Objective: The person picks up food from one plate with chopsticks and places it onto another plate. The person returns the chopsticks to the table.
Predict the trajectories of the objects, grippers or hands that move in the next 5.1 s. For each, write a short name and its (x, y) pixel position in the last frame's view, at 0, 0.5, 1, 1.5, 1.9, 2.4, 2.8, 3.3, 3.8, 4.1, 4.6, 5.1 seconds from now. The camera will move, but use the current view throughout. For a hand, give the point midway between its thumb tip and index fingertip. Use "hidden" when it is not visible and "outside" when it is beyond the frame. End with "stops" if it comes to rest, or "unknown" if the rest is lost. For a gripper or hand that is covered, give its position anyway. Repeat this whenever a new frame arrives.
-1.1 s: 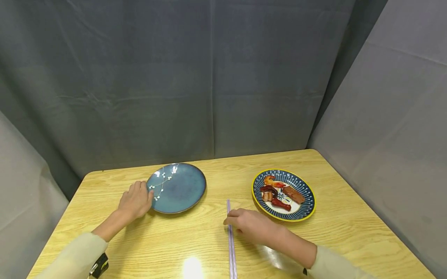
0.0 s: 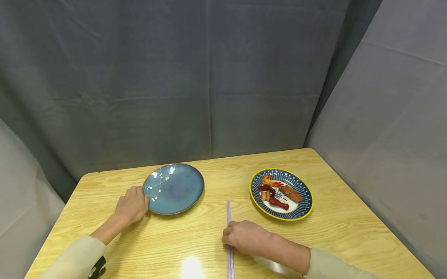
pair of lavender chopsticks: (230, 245) (229, 241) (229, 241) (233, 240) (240, 231) (247, 207) (253, 197) (251, 198) (269, 183) (282, 177) (290, 177) (293, 178)
right hand: (236, 240) (235, 241) (235, 242) (237, 239) (241, 225) (242, 207) (249, 197) (249, 196) (263, 181) (274, 175) (285, 175) (289, 174)

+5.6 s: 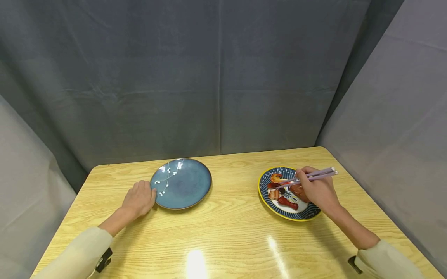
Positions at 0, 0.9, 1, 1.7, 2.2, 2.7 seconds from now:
pair of lavender chopsticks: (306, 178) (307, 179) (308, 178) (308, 174) (297, 172) (288, 170)
dark red octopus tentacle: (275, 186) (275, 185) (274, 184) (269, 179) (257, 176) (247, 176)
right hand: (301, 174) (305, 172) (306, 171) (304, 166) (293, 164) (283, 163)

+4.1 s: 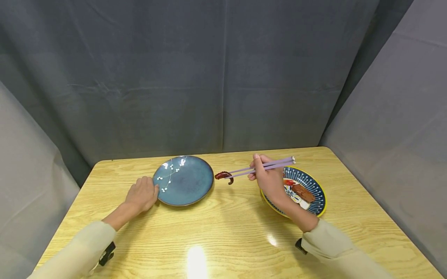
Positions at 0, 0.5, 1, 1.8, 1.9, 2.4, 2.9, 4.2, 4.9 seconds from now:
pair of lavender chopsticks: (260, 168) (255, 169) (247, 170) (237, 173) (235, 173) (232, 174) (228, 175) (233, 172) (255, 166)
dark red octopus tentacle: (224, 175) (221, 176) (213, 177) (205, 181) (204, 181) (202, 183) (200, 183) stops
right hand: (258, 161) (253, 162) (246, 163) (236, 167) (235, 167) (231, 168) (228, 170) (231, 166) (251, 161)

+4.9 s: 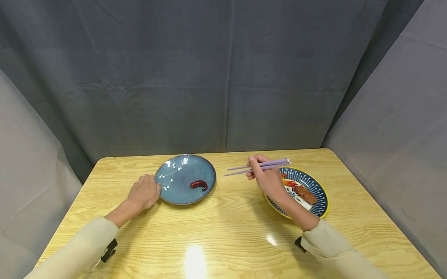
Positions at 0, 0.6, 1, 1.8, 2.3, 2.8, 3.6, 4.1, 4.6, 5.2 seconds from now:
pair of lavender chopsticks: (258, 167) (276, 166) (290, 168) (308, 173) (317, 175) (319, 177) (317, 176) (315, 173) stops
right hand: (253, 161) (270, 160) (282, 163) (301, 167) (309, 170) (310, 171) (309, 170) (309, 169) (310, 166) (309, 165)

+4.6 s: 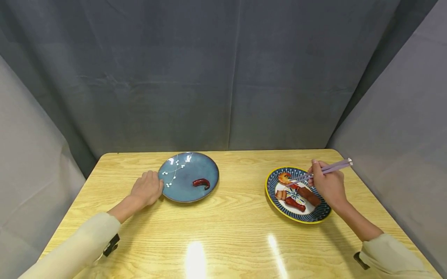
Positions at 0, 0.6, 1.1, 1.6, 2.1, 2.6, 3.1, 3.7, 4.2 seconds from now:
pair of lavender chopsticks: (320, 172) (320, 172) (321, 173) (321, 172) (320, 168) (309, 164) (293, 160) (277, 159) (265, 158)
orange shrimp: (286, 180) (284, 182) (284, 183) (284, 182) (279, 174) (266, 172) (251, 168) (238, 168) (228, 169)
right hand: (315, 166) (314, 166) (314, 167) (318, 165) (317, 160) (305, 156) (290, 152) (275, 151) (264, 151)

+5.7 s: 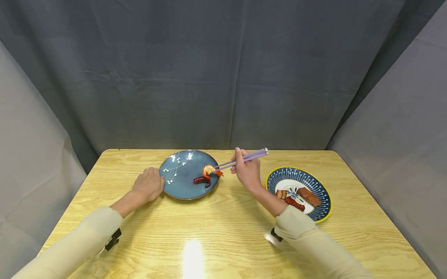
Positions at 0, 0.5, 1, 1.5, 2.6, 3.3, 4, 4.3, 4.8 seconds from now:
pair of lavender chopsticks: (240, 160) (237, 159) (233, 158) (228, 159) (244, 158) (278, 158) (307, 166) (310, 171) (311, 174)
right hand: (241, 155) (238, 152) (234, 152) (229, 153) (242, 152) (273, 154) (296, 163) (301, 167) (303, 172)

